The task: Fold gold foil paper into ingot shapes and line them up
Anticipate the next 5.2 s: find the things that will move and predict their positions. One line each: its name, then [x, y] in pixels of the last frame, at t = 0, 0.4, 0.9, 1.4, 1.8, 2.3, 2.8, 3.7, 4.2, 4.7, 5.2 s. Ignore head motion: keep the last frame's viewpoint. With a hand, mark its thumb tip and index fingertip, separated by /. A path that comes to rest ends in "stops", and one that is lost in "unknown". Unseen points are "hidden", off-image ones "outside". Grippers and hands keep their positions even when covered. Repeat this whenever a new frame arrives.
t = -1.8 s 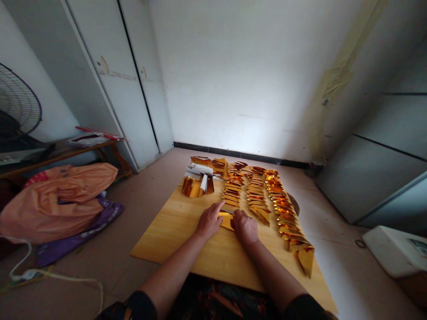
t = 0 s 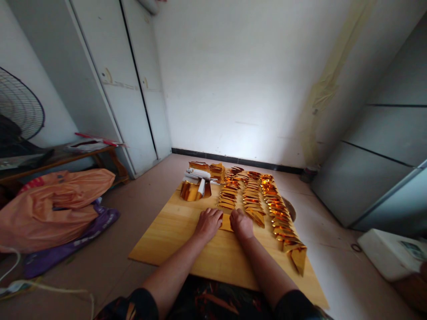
left hand: [220, 220]/[224, 214] [219, 219]/[223, 209] [219, 217]/[224, 209] [217, 212]/[224, 205] [216, 209]/[224, 203] [221, 213]/[222, 215] [219, 223]/[222, 219] [214, 224]/[224, 216] [221, 232]/[223, 220] [219, 218]/[217, 220] [220, 213]/[216, 218]
right hand: [233, 215]/[233, 218] [234, 215]/[233, 218] [234, 216]/[233, 218] [233, 220]/[233, 218] [232, 223]/[232, 218] [233, 215]/[232, 217] [224, 224]/[231, 222] [233, 230]/[232, 224] [233, 234]/[233, 229] [234, 221]/[234, 223] [235, 214]/[236, 218]

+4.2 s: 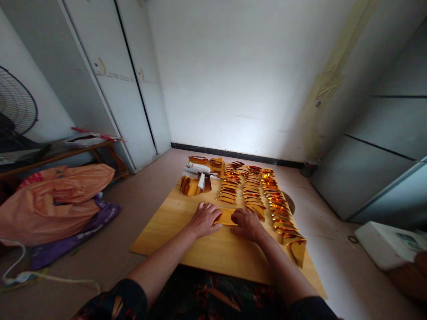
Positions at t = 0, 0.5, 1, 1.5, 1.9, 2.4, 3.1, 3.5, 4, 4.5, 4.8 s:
left hand: [221, 225]/[223, 214] [219, 212]/[217, 214] [220, 207]/[216, 212] [219, 208]/[217, 210] [218, 208]/[216, 210] [219, 207]/[217, 209] [219, 208]/[218, 206] [219, 208]/[219, 209] [217, 210]/[217, 210] [220, 213]/[217, 210] [216, 213]/[216, 210]
right hand: [233, 227]/[233, 223] [234, 215]/[234, 217] [235, 209]/[236, 212] [232, 210]/[235, 213] [233, 210]/[235, 212] [234, 210]/[235, 211] [231, 212]/[230, 212] [228, 213]/[226, 215] [236, 213]/[230, 215] [231, 214]/[231, 214] [235, 214]/[230, 215]

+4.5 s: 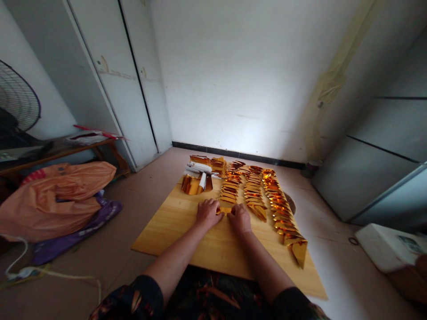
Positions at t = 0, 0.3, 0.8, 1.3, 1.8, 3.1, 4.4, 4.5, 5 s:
left hand: [222, 213]/[218, 210] [217, 212]/[218, 209] [211, 211]/[218, 210] [218, 215]/[220, 206] [215, 212]/[218, 214] [217, 213]/[219, 215] [217, 208]/[217, 211] stops

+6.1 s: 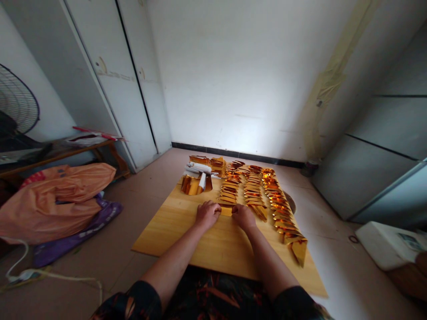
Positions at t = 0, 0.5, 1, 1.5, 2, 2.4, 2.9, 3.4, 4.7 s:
left hand: [217, 212]/[220, 211] [213, 212]/[220, 211] [219, 212]/[220, 211] [214, 213]/[219, 209] [216, 216]/[218, 217] [220, 219]/[218, 218] [219, 218]/[220, 201] [219, 218]/[220, 209] [218, 219]/[221, 212]
right hand: [237, 214]/[233, 213] [240, 213]/[236, 212] [228, 214]/[235, 209] [238, 215]/[236, 213] [238, 219]/[235, 218] [237, 216]/[237, 216] [236, 212]/[232, 210] [236, 214]/[233, 213] [229, 218]/[231, 217]

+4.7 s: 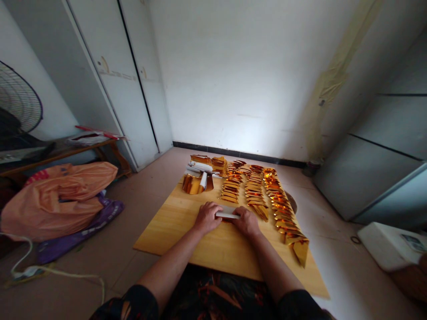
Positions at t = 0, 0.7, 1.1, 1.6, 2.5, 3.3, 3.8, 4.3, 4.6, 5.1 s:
left hand: [219, 218]/[223, 211] [214, 221]/[222, 219] [215, 226]/[222, 221] [221, 217]/[220, 217] [220, 218]/[220, 216] [219, 217]/[223, 202] [219, 218]/[222, 215] [219, 218]/[222, 218] stops
right hand: [230, 217]/[233, 216] [238, 227]/[234, 224] [242, 226]/[233, 225] [227, 216]/[233, 215] [243, 219]/[239, 215] [237, 214]/[233, 209] [235, 216]/[231, 217] [238, 218]/[232, 221] [232, 211]/[233, 217] [228, 211]/[232, 213]

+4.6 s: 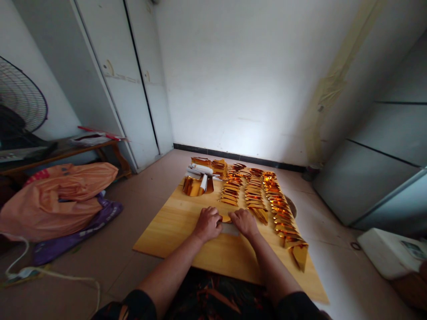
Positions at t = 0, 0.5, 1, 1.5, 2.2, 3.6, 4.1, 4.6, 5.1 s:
left hand: [220, 222]/[222, 222] [221, 221]/[221, 221] [221, 220]/[221, 220] [220, 220]/[220, 219] [221, 221]/[224, 224] [224, 234]/[227, 223] [221, 228]/[225, 228] stops
right hand: [232, 214]/[232, 219] [227, 214]/[232, 216] [232, 216]/[234, 216] [243, 219]/[242, 220] [239, 230]/[231, 230] [230, 228]/[229, 230] [230, 224]/[231, 227] [230, 223]/[231, 225] [235, 225]/[231, 223]

